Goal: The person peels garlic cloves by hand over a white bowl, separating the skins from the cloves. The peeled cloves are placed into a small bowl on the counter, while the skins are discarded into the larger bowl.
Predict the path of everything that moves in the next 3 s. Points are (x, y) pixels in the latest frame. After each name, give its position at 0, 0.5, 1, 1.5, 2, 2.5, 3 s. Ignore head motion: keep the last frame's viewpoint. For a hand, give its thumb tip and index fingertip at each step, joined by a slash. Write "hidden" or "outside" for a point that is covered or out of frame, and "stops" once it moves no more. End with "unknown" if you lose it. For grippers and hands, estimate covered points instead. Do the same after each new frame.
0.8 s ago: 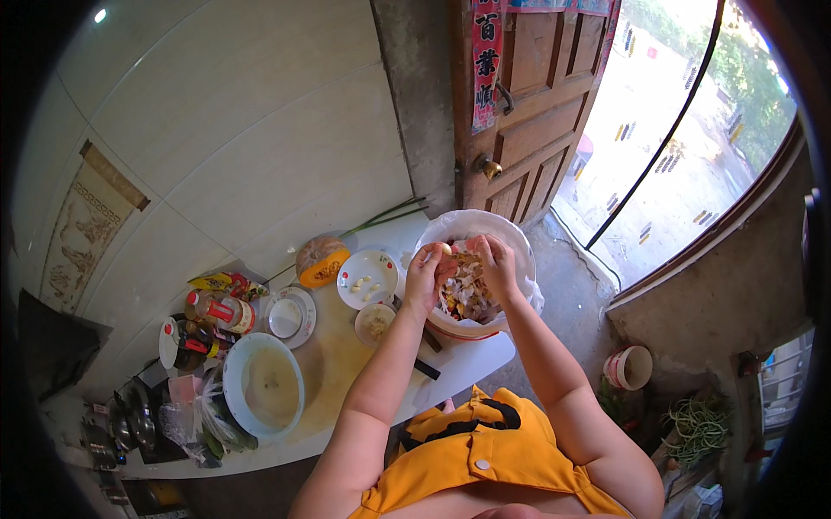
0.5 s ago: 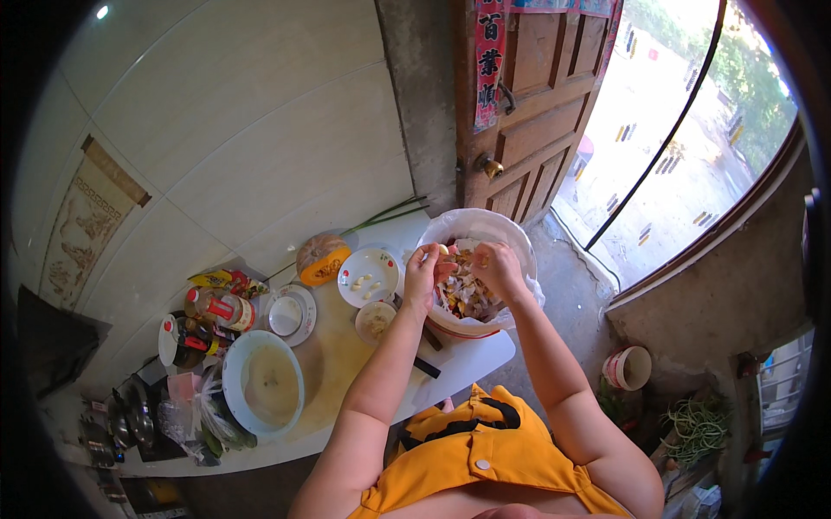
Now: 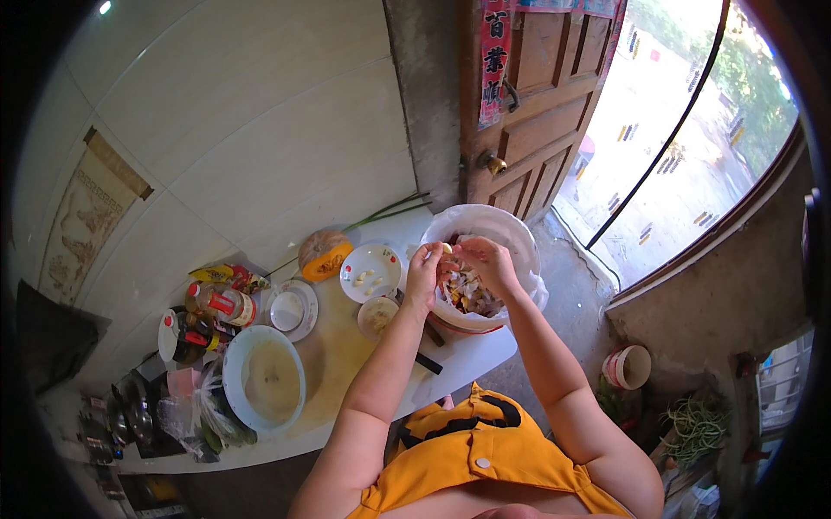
peeled garlic clove: (447, 248) (393, 253) (371, 266) (376, 282) hidden hidden hidden
left hand: (438, 242)/(443, 247) (384, 252)/(389, 253) (365, 269)/(367, 268) (379, 284)/(372, 280) (376, 287)/(373, 284) (340, 299)/(350, 291) (279, 380)/(280, 370)
right hand: (464, 254)/(464, 246) (468, 277)/(470, 261) (447, 261)/(445, 252) (391, 289)/(389, 284) (398, 293)/(398, 288) (386, 280)/(378, 281) (297, 348)/(292, 350)

